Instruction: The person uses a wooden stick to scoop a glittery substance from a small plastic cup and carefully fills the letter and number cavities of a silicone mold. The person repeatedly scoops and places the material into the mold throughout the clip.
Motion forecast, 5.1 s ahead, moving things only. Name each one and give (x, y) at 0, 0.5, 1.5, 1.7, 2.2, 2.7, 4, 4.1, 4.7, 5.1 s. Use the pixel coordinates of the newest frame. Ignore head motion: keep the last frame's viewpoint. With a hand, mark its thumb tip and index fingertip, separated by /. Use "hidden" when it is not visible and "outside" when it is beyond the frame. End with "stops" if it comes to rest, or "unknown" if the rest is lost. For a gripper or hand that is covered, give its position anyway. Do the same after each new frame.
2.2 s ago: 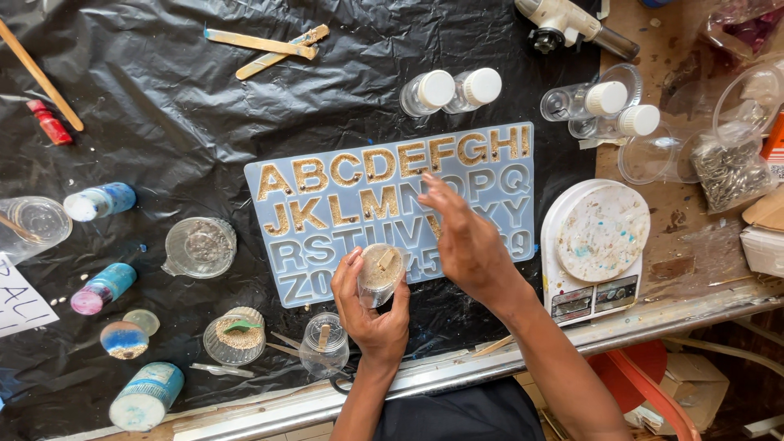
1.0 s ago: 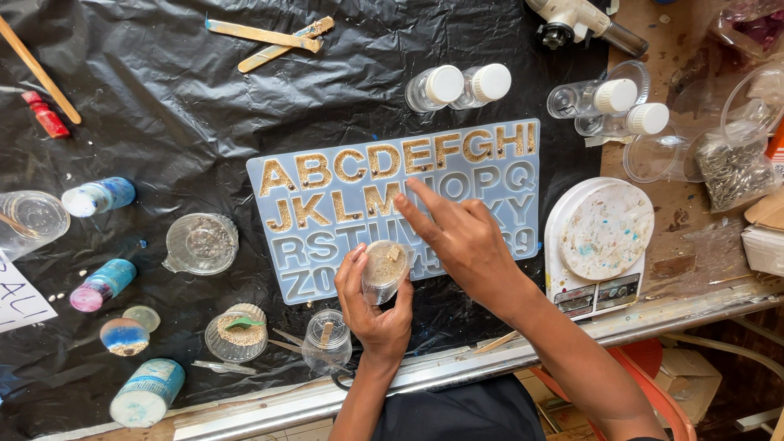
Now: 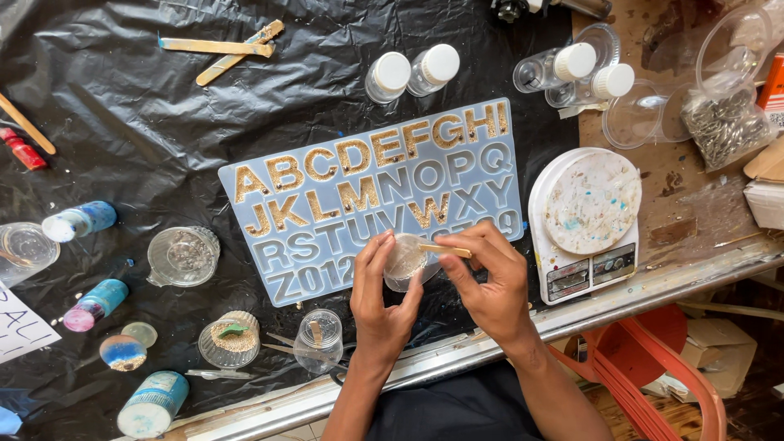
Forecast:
small clear plastic cup of glittery mixture: (407, 261) (391, 251) (418, 301) (416, 318) (411, 318) (410, 316) (412, 302) stops
wooden craft stick: (443, 250) (438, 258) (443, 309) (437, 320) (433, 332) (429, 341) (448, 303) (451, 306) (459, 304) (440, 319)
left hand: (417, 268)/(394, 241) (404, 254)/(376, 235) (430, 308)/(400, 287) (428, 325)/(402, 305) (418, 323)/(392, 301) (417, 324)/(390, 302) (425, 305)/(390, 288) (423, 307)/(388, 290) (430, 308)/(392, 289) (425, 303)/(395, 288)
right hand: (441, 258)/(438, 239) (453, 252)/(441, 254) (454, 303)/(447, 306) (446, 312)/(437, 313) (437, 334)/(433, 328) (429, 340)/(420, 339) (470, 296)/(459, 296) (473, 298)/(462, 298) (483, 295)/(472, 295) (466, 325)/(461, 322)

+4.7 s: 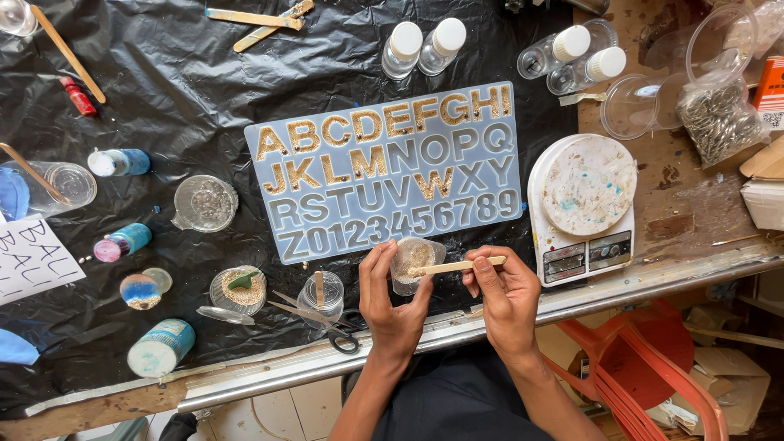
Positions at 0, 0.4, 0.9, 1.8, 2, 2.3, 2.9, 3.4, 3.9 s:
wooden craft stick: (457, 266) (437, 271) (429, 281) (422, 299) (435, 265) (448, 282) (448, 278) (440, 287) (446, 282)
right hand: (480, 257)/(469, 259) (461, 276)/(457, 276) (445, 297)/(441, 291) (441, 307)/(422, 308) (450, 278)/(438, 281) (456, 278)/(445, 278) (463, 283)/(452, 284) (456, 291)/(447, 288) (465, 292)/(458, 291)

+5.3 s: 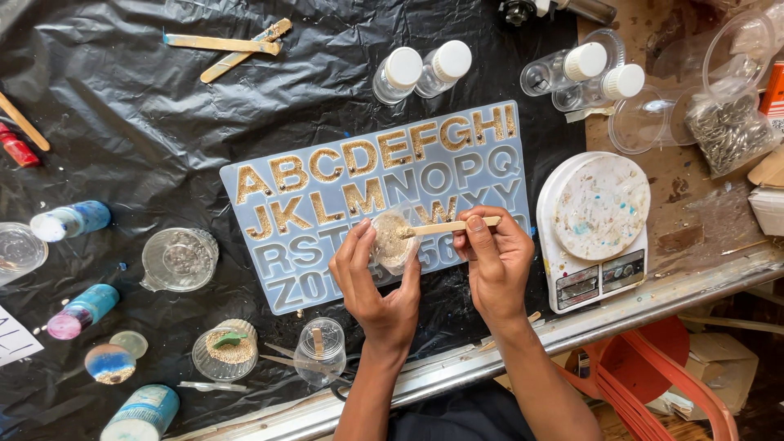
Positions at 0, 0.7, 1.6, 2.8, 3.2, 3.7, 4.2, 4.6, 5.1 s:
small clear plastic cup of glittery mixture: (392, 240) (372, 249) (361, 254) (373, 247) (373, 246) (374, 246) (364, 251) (365, 254) (369, 259)
wooden craft stick: (450, 227) (451, 212) (409, 214) (403, 210) (403, 210) (411, 213) (449, 227) (398, 252) (396, 258)
left hand: (413, 243)/(373, 230) (392, 244)/(350, 241) (387, 247)/(340, 250) (387, 246)/(360, 240) (385, 245)/(363, 238) (386, 246)/(362, 237) (383, 247)/(347, 243) (386, 252)/(342, 250) (391, 257)/(346, 261)
right hand: (473, 217)/(462, 218) (475, 205)/(465, 205) (429, 220)/(424, 220) (424, 219)/(418, 218) (425, 218)/(419, 217) (436, 220)/(429, 218) (468, 224)/(463, 221) (418, 258)/(412, 255) (418, 269)/(413, 267)

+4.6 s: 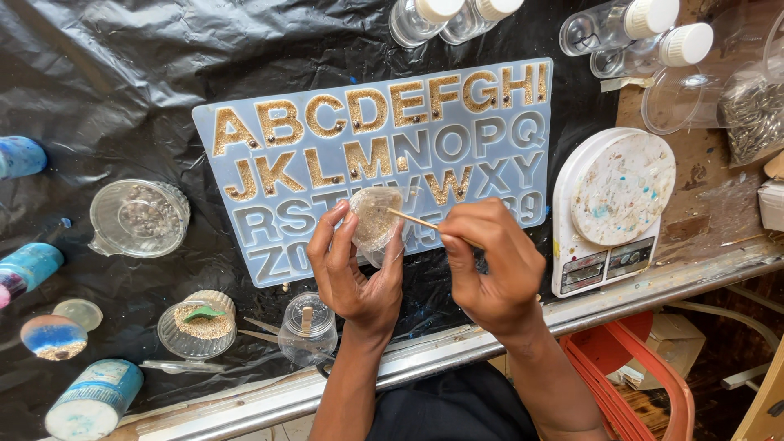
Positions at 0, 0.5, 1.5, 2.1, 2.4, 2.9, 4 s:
small clear plastic cup of glittery mixture: (375, 222) (380, 228) (378, 230) (379, 223) (381, 208) (367, 209) (357, 222)
wooden craft stick: (423, 223) (419, 229) (433, 237) (446, 223) (462, 199) (476, 179) (433, 180)
left hand: (397, 221)/(350, 216) (403, 228)/(354, 228) (404, 226)/(355, 229) (403, 221)/(357, 217) (398, 210)/(362, 199) (386, 209)/(348, 202) (384, 215)/(328, 215)
right hand: (447, 231)/(438, 227) (446, 245)/(438, 241) (458, 228)/(447, 230) (480, 212)/(467, 214) (495, 191)/(480, 191) (506, 177)/(494, 176) (461, 195)/(456, 191)

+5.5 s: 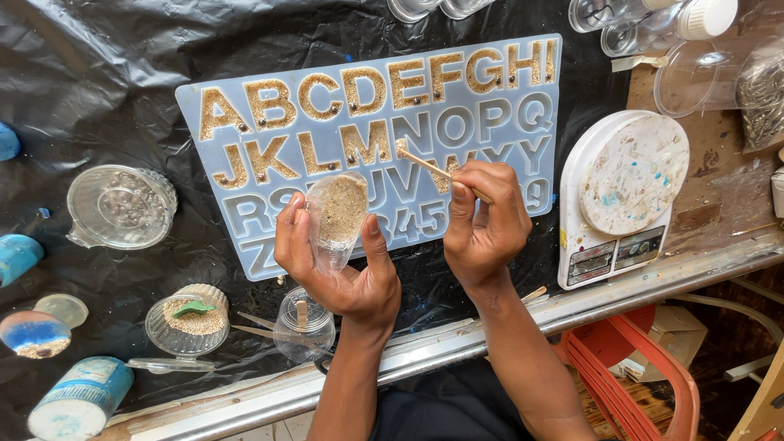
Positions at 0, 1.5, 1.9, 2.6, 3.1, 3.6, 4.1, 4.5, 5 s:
small clear plastic cup of glittery mixture: (337, 217) (344, 213) (345, 212) (354, 213) (346, 211) (331, 215) stops
wooden craft stick: (440, 172) (453, 171) (457, 170) (494, 160) (499, 160) (437, 173) (431, 173) stops
right hand: (464, 181)/(457, 179) (479, 173)/(472, 172) (483, 172)/(476, 172) (527, 165)/(516, 164) (533, 164)/(521, 163) (458, 174)/(450, 171) (451, 175)/(445, 170) stops

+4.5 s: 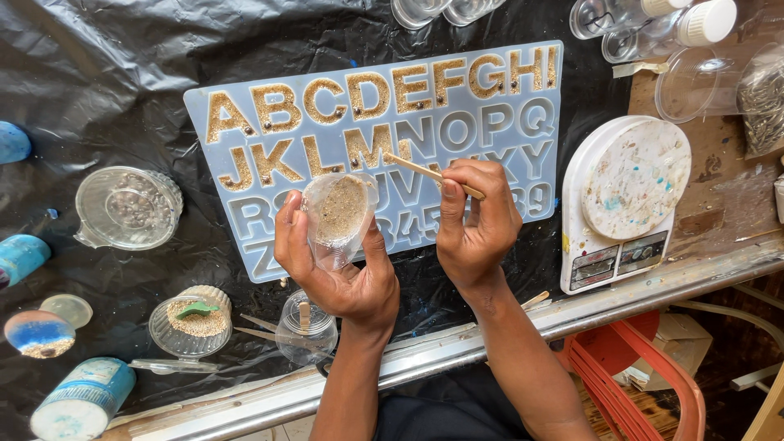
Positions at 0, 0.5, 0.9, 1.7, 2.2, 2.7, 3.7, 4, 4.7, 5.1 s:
small clear plastic cup of glittery mixture: (338, 216) (340, 215) (339, 215) (365, 215) (487, 242) (472, 238) (354, 222) (357, 221) (373, 218) (445, 279)
wooden craft stick: (434, 175) (433, 176) (437, 172) (515, 166) (548, 173) (537, 180) (429, 171) (425, 162) (476, 189) (533, 245)
left hand: (365, 212)/(294, 215) (366, 212)/(296, 215) (367, 210)/(297, 212) (395, 216)/(333, 209) (499, 254)/(473, 219) (489, 248)/(452, 224) (385, 214)/(320, 219) (388, 214)/(324, 219) (400, 219)/(340, 212) (458, 290)/(425, 274)
right hand: (456, 178)/(450, 173) (454, 177)/(446, 172) (457, 176)/(452, 171) (556, 168)/(544, 167) (596, 165)/(576, 168) (583, 167)/(566, 171) (455, 178)/(444, 174) (448, 171)/(435, 167) (507, 193)/(491, 187) (574, 239)/(555, 242)

